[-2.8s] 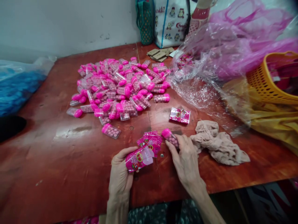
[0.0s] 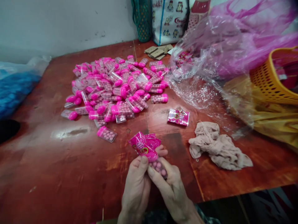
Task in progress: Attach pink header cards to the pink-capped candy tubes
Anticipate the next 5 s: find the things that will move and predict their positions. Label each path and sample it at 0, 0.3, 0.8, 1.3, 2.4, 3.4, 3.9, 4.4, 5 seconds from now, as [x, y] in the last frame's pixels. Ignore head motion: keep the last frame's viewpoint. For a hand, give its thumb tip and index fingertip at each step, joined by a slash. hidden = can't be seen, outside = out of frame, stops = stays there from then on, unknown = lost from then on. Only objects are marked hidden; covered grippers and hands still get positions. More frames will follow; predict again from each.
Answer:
pink-capped candy tube: [158, 165] [156, 160] [155, 162] [149, 165] [146, 164] [161, 168] [157, 161] [156, 162] [149, 163]
pink printed label sleeve: [142, 146] [142, 144] [144, 146] [140, 145] [145, 146] [173, 156] [164, 150] [159, 152] [146, 154]
left hand: [147, 154]/[157, 151] [146, 155]/[152, 149] [146, 154]/[154, 150] [145, 153]/[153, 151] [145, 159]/[152, 159] [163, 173]/[166, 178] [159, 164]/[159, 156] [154, 161]/[153, 153] [146, 163]/[144, 157]
right hand: [150, 167]/[150, 172] [151, 163]/[155, 175] [148, 165]/[150, 174] [147, 178]/[144, 167] [155, 166]/[158, 159] [163, 154]/[160, 159] [160, 155]/[156, 160] [156, 162]/[149, 162] [153, 171]/[148, 160]

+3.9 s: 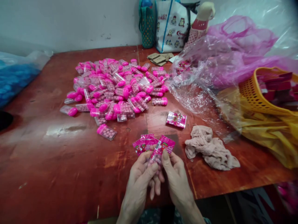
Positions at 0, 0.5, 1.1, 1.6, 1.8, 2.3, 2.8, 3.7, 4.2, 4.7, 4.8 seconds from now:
pink-capped candy tube: [156, 158] [155, 159] [148, 160] [150, 161] [149, 160] [144, 159] [142, 164] [140, 173] [135, 166] [135, 167] [131, 164]
pink printed label sleeve: [163, 148] [158, 150] [146, 151] [147, 152] [146, 152] [141, 154] [140, 159] [140, 167] [134, 163] [133, 163] [128, 160]
left hand: [158, 161]/[158, 155] [153, 157]/[153, 150] [147, 159]/[145, 153] [145, 155]/[148, 164] [140, 153]/[147, 161] [140, 152]/[142, 154] [138, 156]/[143, 164] [137, 160]/[141, 164] [129, 157]/[130, 158] [129, 160]/[130, 156] [126, 158]/[127, 156]
right hand: [160, 152]/[155, 157] [156, 158]/[148, 158] [152, 167]/[147, 157] [152, 167]/[147, 177] [153, 165]/[147, 179] [148, 166]/[145, 164] [149, 175]/[142, 173] [153, 181]/[144, 188] [159, 172]/[153, 171] [148, 172]/[143, 179] [147, 174]/[143, 183]

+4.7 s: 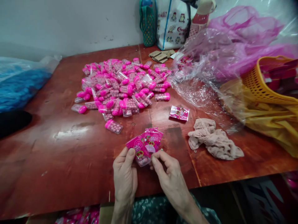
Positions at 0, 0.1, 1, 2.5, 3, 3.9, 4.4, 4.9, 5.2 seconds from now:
crumpled beige cloth: [214, 140] [214, 140] [214, 140] [206, 134] [208, 131] [213, 138] stops
left hand: [135, 148]/[136, 145] [132, 147]/[133, 145] [139, 148]/[141, 151] [169, 151]/[170, 137] [212, 139]/[213, 137] [142, 146]/[143, 140] [142, 147]/[142, 140] [143, 146]/[142, 139] [141, 144]/[139, 138]
right hand: [152, 159]/[148, 165] [152, 161]/[148, 169] [151, 168]/[151, 173] [208, 143]/[215, 131] [219, 136]/[214, 137] [152, 141]/[151, 142] [153, 140]/[151, 144] [154, 139]/[150, 137] [154, 139]/[150, 136]

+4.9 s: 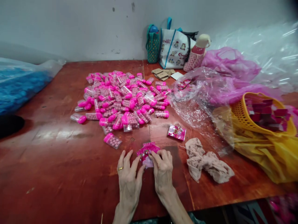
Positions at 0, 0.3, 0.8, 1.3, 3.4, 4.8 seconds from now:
pink-capped candy tube: [162, 114] [162, 114] [162, 114] [162, 114] [162, 114] [145, 151]
pink printed label sleeve: [148, 155] [148, 156] [148, 154] [150, 153] [132, 151] [126, 148]
left hand: [141, 165]/[141, 157] [141, 163]/[139, 156] [143, 159]/[140, 153] [149, 154]/[149, 157] [125, 146]/[127, 144] [121, 146]/[121, 142]
right hand: [153, 157]/[149, 154] [153, 158]/[149, 154] [155, 157]/[152, 152] [155, 157]/[154, 162] [167, 111]/[169, 111] [146, 158]/[143, 151]

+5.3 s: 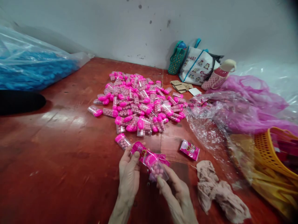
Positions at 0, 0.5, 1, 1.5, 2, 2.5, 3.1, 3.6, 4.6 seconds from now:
pink printed label sleeve: [142, 154] [145, 150] [146, 150] [147, 151] [150, 153] [151, 151] [154, 150] [157, 148] [156, 151]
left hand: [140, 150]/[139, 144] [147, 151]/[154, 151] [149, 156]/[153, 158] [152, 158]/[155, 159] [155, 161]/[160, 156] [159, 162]/[161, 157] [160, 163]/[161, 164] [159, 162]/[162, 164] [158, 159]/[166, 162]
right hand: [162, 181]/[161, 165] [157, 182]/[158, 165] [159, 175]/[153, 168] [159, 175]/[153, 170] [160, 174]/[153, 175] [160, 174]/[155, 171] [160, 172]/[153, 177] [162, 168]/[157, 174] [161, 168]/[155, 172]

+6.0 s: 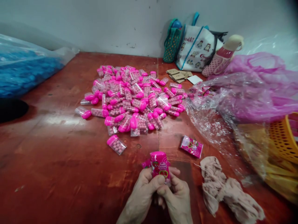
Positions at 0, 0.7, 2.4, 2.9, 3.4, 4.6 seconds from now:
pink-capped candy tube: [160, 167] [166, 171] hidden hidden hidden hidden
crumpled beige cloth: [228, 190] [228, 190] [242, 205] [244, 206] [230, 195] outside
left hand: [163, 175]/[170, 170] [168, 189]/[175, 188] unknown
right hand: [155, 182]/[153, 177] [168, 176]/[167, 163] [213, 183]/[218, 177] [225, 181]/[217, 182] [233, 190]/[221, 181] [157, 185]/[162, 170]

